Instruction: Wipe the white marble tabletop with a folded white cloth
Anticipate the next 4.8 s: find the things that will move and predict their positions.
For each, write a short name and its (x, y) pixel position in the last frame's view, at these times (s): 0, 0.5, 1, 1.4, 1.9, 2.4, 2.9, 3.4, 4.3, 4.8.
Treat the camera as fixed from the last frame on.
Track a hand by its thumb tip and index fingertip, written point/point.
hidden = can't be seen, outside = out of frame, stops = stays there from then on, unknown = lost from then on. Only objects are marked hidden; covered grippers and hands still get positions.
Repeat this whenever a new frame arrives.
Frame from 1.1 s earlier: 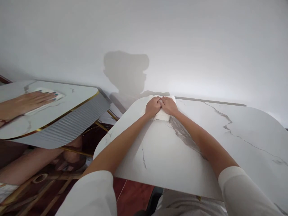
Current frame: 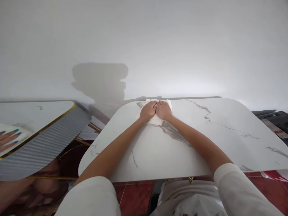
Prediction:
folded white cloth: (157, 112) (144, 133) (131, 168) (156, 145) (158, 114) (161, 105) (167, 107) (164, 123) (176, 135) (172, 110)
left hand: (155, 106)/(159, 103) (143, 124)/(148, 118) (133, 152)/(138, 139) (155, 136)/(158, 127) (158, 108)/(161, 107) (159, 99)/(162, 100) (166, 101)/(169, 102) (163, 116)/(167, 112) (176, 127)/(177, 120) (169, 105)/(173, 105)
right hand: (157, 107)/(157, 103) (144, 126)/(146, 117) (135, 157)/(134, 141) (158, 139)/(155, 128) (159, 109)/(157, 105) (160, 100)/(158, 99) (168, 102)/(165, 101) (166, 118)/(164, 111) (180, 129)/(174, 121) (174, 105)/(172, 106)

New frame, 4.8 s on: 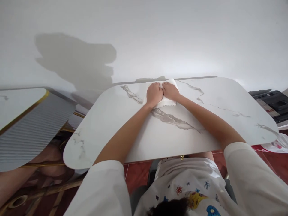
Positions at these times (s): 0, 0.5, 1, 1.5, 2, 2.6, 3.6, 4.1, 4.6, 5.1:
folded white cloth: (162, 94) (165, 84) (173, 89) (169, 114) (179, 134) (176, 98) (178, 87) (181, 101) (182, 122) (193, 132)
left hand: (159, 88)/(163, 87) (162, 79)/(166, 79) (170, 85)/(174, 85) (168, 107)/(173, 101) (177, 127)/(181, 116) (174, 92)/(178, 90) (177, 83)/(179, 81) (179, 95)/(183, 92) (180, 116)/(183, 106) (192, 125)/(195, 114)
right hand: (163, 88)/(162, 88) (166, 79)/(164, 79) (173, 85)/(172, 82) (171, 107)/(171, 104) (183, 129)/(179, 116) (177, 94)/(176, 87) (180, 84)/(180, 79) (182, 96)/(182, 89) (184, 117)/(182, 107) (197, 127)/(194, 115)

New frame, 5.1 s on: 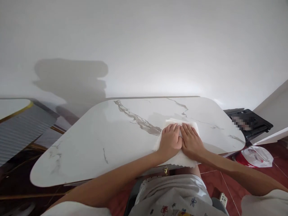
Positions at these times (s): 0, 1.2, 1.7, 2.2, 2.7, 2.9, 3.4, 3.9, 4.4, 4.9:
folded white cloth: (178, 143) (176, 102) (181, 107) (182, 121) (185, 140) (190, 139) (185, 116) (178, 104) (182, 102) (186, 108)
left hand: (177, 136)/(180, 126) (176, 97)/(177, 97) (180, 103)/(182, 102) (181, 116)/(182, 111) (185, 135)/(187, 126) (191, 133)/(192, 125) (184, 110)/(187, 110) (178, 100)/(180, 100) (183, 97)/(184, 97) (187, 104)/(188, 103)
right hand: (182, 138)/(179, 127) (177, 99)/(176, 95) (182, 104)/(181, 99) (183, 118)/(182, 110) (187, 137)/(185, 126) (193, 137)/(191, 125) (186, 112)/(185, 106) (179, 102)/(177, 98) (183, 99)/(181, 95) (188, 105)/(186, 100)

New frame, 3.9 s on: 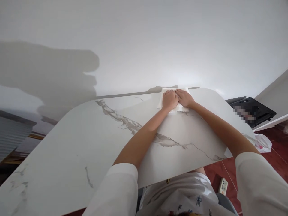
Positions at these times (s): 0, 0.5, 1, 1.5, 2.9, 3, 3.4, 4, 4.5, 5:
folded white cloth: (176, 100) (180, 96) (185, 103) (189, 115) (193, 111) (191, 108) (184, 98) (189, 96) (196, 106) (205, 122)
left hand: (175, 95)/(177, 95) (180, 91)/(181, 91) (186, 99)/(187, 97) (189, 110)/(189, 105) (195, 106)/(195, 105) (191, 102)/(192, 102) (184, 92)/(185, 92) (188, 92)/(188, 88) (198, 102)/(196, 98) (206, 119)/(204, 111)
right hand: (176, 96)/(174, 92) (181, 93)/(178, 89) (187, 101)/(184, 94) (191, 111)/(188, 103) (195, 108)/(192, 100) (192, 105)/(189, 97) (184, 94)/(180, 90) (190, 92)/(186, 88) (198, 102)/(194, 96) (207, 118)/(202, 110)

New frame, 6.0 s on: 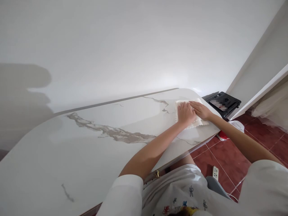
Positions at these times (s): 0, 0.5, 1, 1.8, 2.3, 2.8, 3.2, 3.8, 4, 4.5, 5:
folded white cloth: (191, 114) (177, 99) (181, 96) (203, 107) (209, 124) (165, 149) (90, 192) (18, 175) (33, 151) (54, 126) (70, 124)
left hand: (192, 109)/(190, 106) (176, 95)/(175, 94) (182, 91)/(180, 91) (203, 104)/(199, 101) (211, 121)/(206, 114) (163, 146)/(162, 132) (84, 189)/(89, 165) (6, 167)/(24, 151) (20, 146)/(34, 135) (43, 123)/(53, 115) (61, 121)/(71, 113)
right hand: (192, 109)/(186, 103) (179, 94)/(174, 91) (184, 91)/(180, 88) (204, 103)/(199, 99) (213, 119)/(208, 112) (168, 143)/(165, 130) (87, 186)/(92, 161) (5, 170)/(21, 150) (22, 146)/(31, 135) (48, 121)/(52, 116) (66, 120)/(73, 112)

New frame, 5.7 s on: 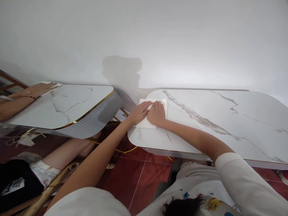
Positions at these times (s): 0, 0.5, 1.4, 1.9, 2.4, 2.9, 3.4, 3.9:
folded white cloth: (150, 113) (147, 128) (163, 98) (168, 96) (168, 107) (159, 124) (165, 122) (165, 104)
left hand: (150, 110)/(153, 104) (146, 123)/(150, 115) (162, 95)/(164, 91) (167, 92)/(169, 89) (167, 103)/(169, 98) (158, 120)/(160, 113) (163, 117)/(166, 110) (164, 99)/(166, 95)
right hand: (150, 110)/(155, 102) (148, 123)/(151, 113) (164, 94)/(164, 91) (169, 93)/(170, 89) (169, 103)/(171, 97) (159, 121)/(162, 111) (166, 118)/(167, 109) (166, 99)/(167, 95)

